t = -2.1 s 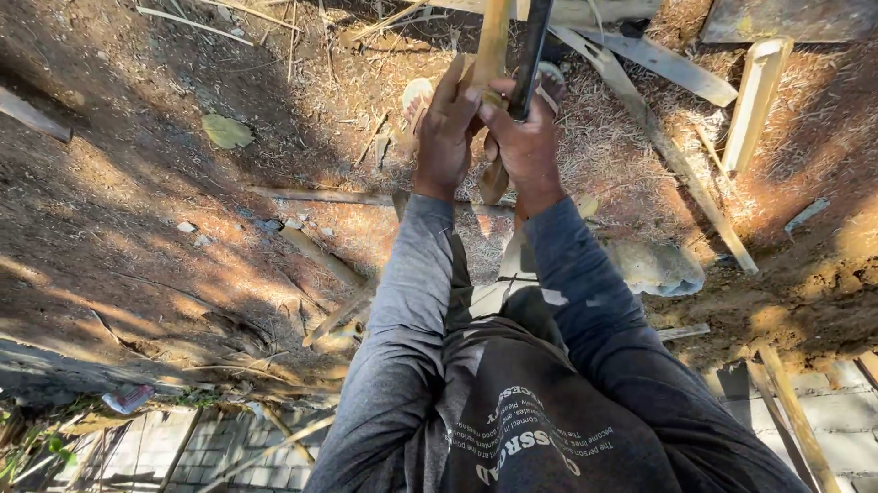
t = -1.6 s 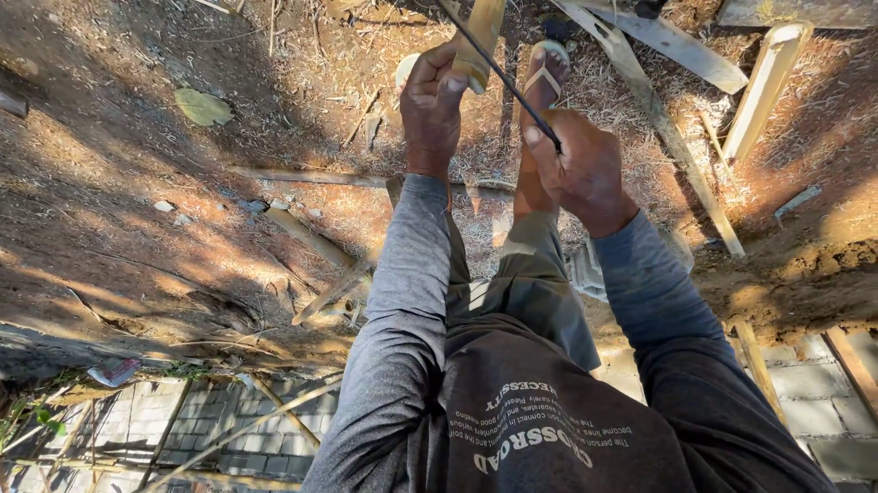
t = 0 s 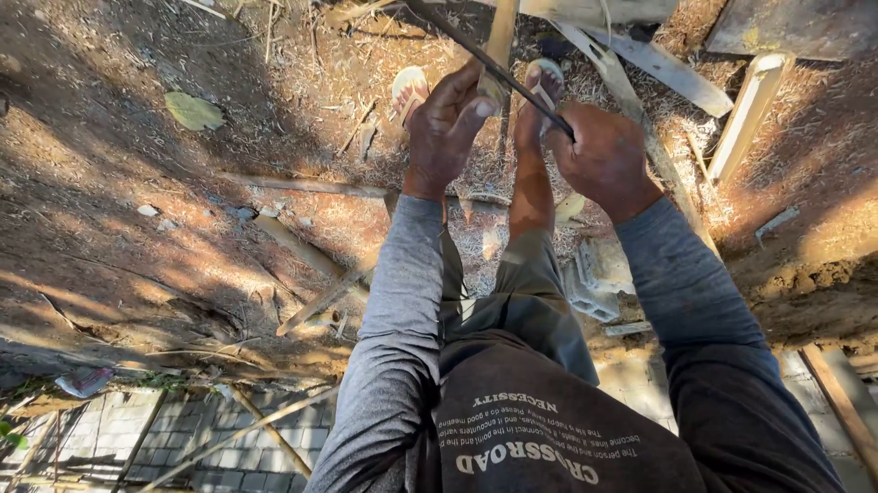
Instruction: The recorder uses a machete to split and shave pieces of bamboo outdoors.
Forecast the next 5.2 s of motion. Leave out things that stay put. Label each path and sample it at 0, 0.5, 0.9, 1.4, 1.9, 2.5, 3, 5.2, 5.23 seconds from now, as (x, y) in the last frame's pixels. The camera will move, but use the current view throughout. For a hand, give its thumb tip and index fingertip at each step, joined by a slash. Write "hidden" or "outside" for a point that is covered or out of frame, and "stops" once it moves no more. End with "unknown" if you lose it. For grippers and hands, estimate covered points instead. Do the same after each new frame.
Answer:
machete: (486, 62) (479, 72) (493, 59) (566, 17) (638, 140) (617, 204) (594, 231) (551, 215) (551, 216)
yellowish bamboo piece: (502, 34) (481, 38) (481, 31) (491, 27) hidden hidden hidden hidden hidden
left hand: (489, 103)/(484, 62) (457, 91)/(446, 43) (457, 104)/(452, 68) (421, 119)/(434, 89) outside (485, 206)/(475, 198) (490, 140)/(482, 133) unknown
right hand: (550, 132)/(563, 135) (535, 138)/(548, 149) (527, 137)/(533, 140) (579, 161)/(579, 166) (622, 231)/(613, 244) (592, 251)/(588, 259) (566, 281)/(561, 285) (553, 272)/(539, 266) (554, 272)/(540, 267)

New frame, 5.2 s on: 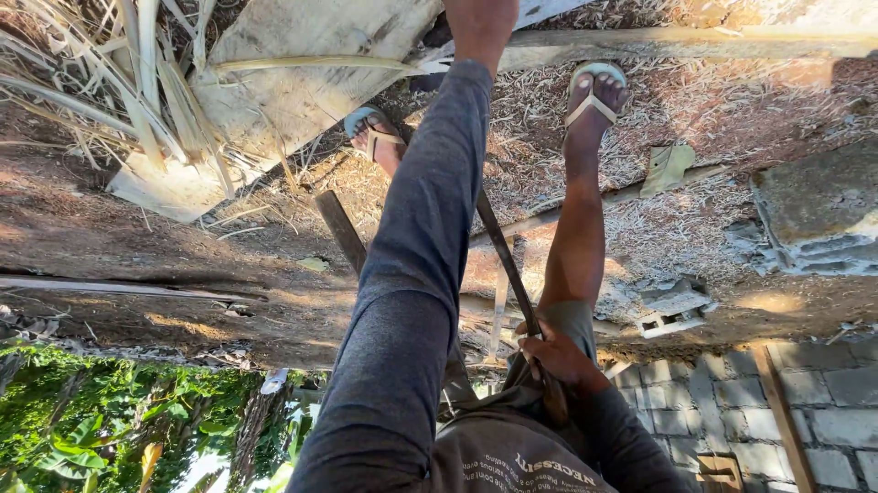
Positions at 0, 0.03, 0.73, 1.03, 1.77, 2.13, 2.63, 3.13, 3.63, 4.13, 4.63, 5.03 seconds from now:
machete: (510, 271) (510, 272) (516, 278) (472, 235) (286, 216) (253, 223) (320, 182) (300, 192) (263, 238) (179, 378) (94, 487) outside
pale flat bamboo strip: hidden hidden (245, 202) (208, 261) (167, 295) (158, 295) (148, 296) (251, 256) (292, 246) outside outside outside
right hand: (522, 345)/(517, 336) (523, 345)/(518, 336) (532, 355)/(533, 350) (529, 365)/(534, 340) (320, 239)/(358, 232) (299, 258)/(339, 249) (341, 197)/(376, 193) (351, 229)/(382, 212) (357, 301)/(384, 277) (301, 463)/(362, 423) outside outside

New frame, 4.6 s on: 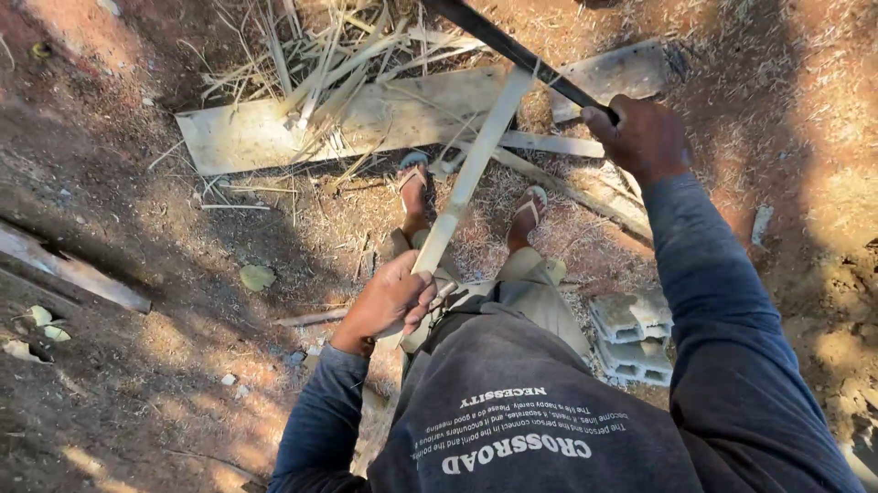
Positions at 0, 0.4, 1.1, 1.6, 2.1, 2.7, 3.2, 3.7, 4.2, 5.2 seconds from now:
machete: (510, 49) (521, 32) outside (473, 38) (479, 94) (437, 124) (456, 71) (658, 92) (758, 112) (439, 164)
pale flat bamboo strip: (466, 185) (482, 166) (520, 186) (515, 170) (494, 202) (493, 213) (453, 150) (449, 126) (557, 226) (522, 163)
left hand: (429, 269)/(434, 273) (445, 251)/(451, 256) (465, 282)/(472, 285) (471, 266)/(492, 261) (452, 297)/(472, 295) (443, 307)/(481, 286) (460, 253)/(470, 230) (511, 179)/(511, 173) (449, 243)/(452, 204) (498, 261)/(512, 251)
right hand: (578, 122)/(608, 130) (594, 122)/(625, 135) (665, 72)/(685, 104) (599, 163)/(639, 155) (625, 126)/(657, 123) (599, 162)/(633, 158) (557, 195)/(571, 184) (589, 222)/(586, 201) (720, 220)/(710, 202) (571, 188)/(612, 173)

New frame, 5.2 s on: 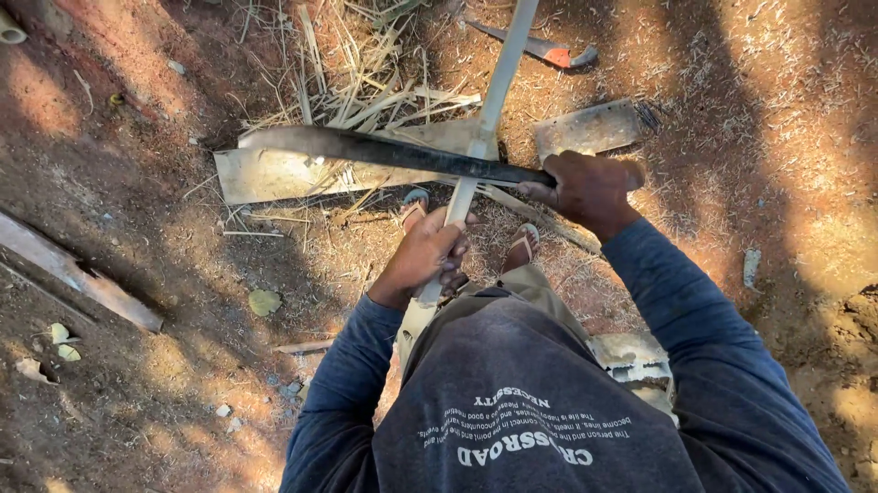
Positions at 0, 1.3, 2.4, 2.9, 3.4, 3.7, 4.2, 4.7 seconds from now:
machete: (418, 159) (459, 69) (400, 215) (415, 128) (516, 71) (416, 57) (360, 56) (363, 110)
pale flat bamboo strip: (479, 148) (467, 175) (455, 152) (463, 159) (467, 168) (399, 123) (343, 116) (338, 147)
left hand: (461, 229)/(476, 225) (438, 247)/(457, 252) (430, 210)/(465, 203) (420, 212)/(473, 198) (429, 219)/(475, 221) (340, 124)/(356, 96) (338, 116)/(346, 85) (281, 95)/(290, 75)
right hand: (525, 176)/(563, 169) (559, 123)/(593, 132) (521, 210)/(547, 188) (546, 169)/(576, 163) (478, 133)/(477, 132) (393, 118)/(401, 110) (342, 86)/(346, 94) (368, 158)/(373, 155)

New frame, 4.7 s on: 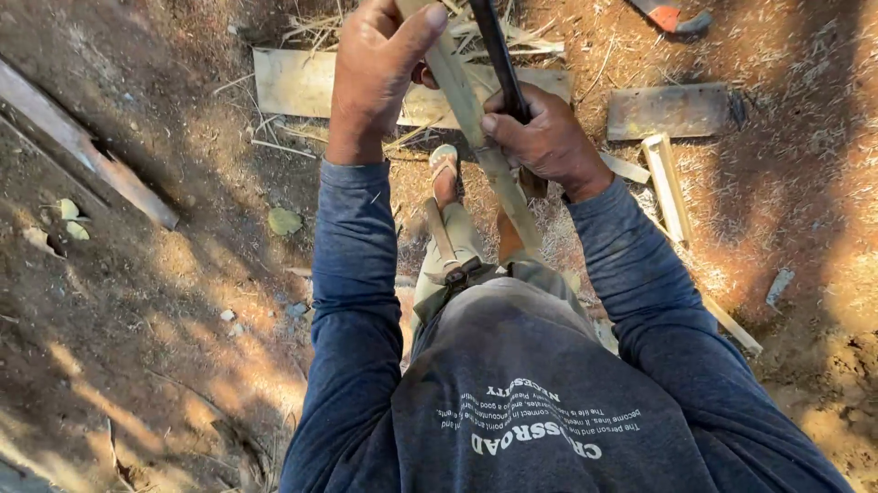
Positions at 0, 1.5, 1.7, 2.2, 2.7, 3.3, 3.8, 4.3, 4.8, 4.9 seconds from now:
machete: (499, 58) (410, 128) (428, 113) (458, 113) (457, 133) (449, 112) (458, 65) (444, 35) (504, 24) (505, 24)
pale flat bamboo strip: (464, 99) (429, 115) (440, 109) (441, 109) (433, 134) (427, 107) (378, 83) (412, 91) (418, 65) (417, 67)
left hand: (430, 23)/outside (404, 146)/(416, 141) (419, 145)/(424, 144) (426, 137)/(427, 137) (417, 178)/(413, 170) (396, 141)/(406, 141) (326, 62)/(338, 60) (341, 17)/outside (411, 139)/(423, 147) (408, 141)/(422, 152)
right hand: (491, 117)/(492, 113) (459, 148)/(472, 164) (464, 138)/(473, 150) (471, 134)/(482, 154) (471, 151)/(481, 165) (470, 149)/(481, 163) (475, 132)/(483, 119) (435, 137)/(433, 110) (513, 104)/(509, 90) (525, 106)/(523, 90)

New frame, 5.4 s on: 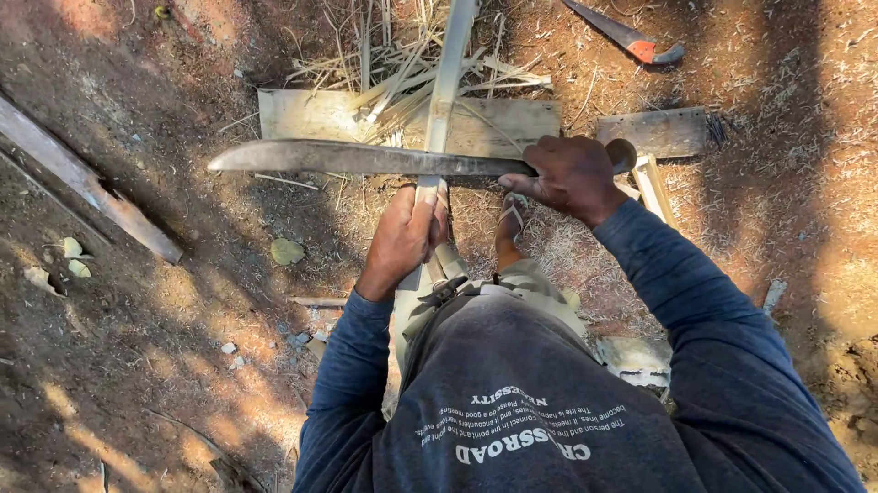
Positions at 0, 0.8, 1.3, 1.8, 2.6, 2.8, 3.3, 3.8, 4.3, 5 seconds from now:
machete: (405, 162) (441, 74) (467, 77) (600, 37) (541, 61) (537, 83) (578, 265) (578, 282) (578, 276) (519, 306)
pale flat bamboo strip: (439, 123) (478, 157) (485, 163) (469, 164) (464, 167) (423, 137) (422, 192) hidden hidden hidden
left hand: (432, 196)/(435, 216) (452, 233)/(483, 240) (466, 235)/(470, 248) (444, 251)/(466, 252) (437, 224)/(480, 231) (421, 198)/(456, 195) (434, 208)/(436, 212) (493, 73)/(491, 83) (491, 253)/(465, 258) (442, 195)/(423, 195)
right hand: (504, 187)/(536, 168) (547, 138)/(583, 141) (561, 134)/(597, 146) (611, 90)/(623, 122) (574, 123)/(594, 146) (549, 157)/(550, 173) (578, 308)/(588, 320) (572, 306)/(575, 320) (572, 303)/(574, 315) (494, 323)/(489, 333)

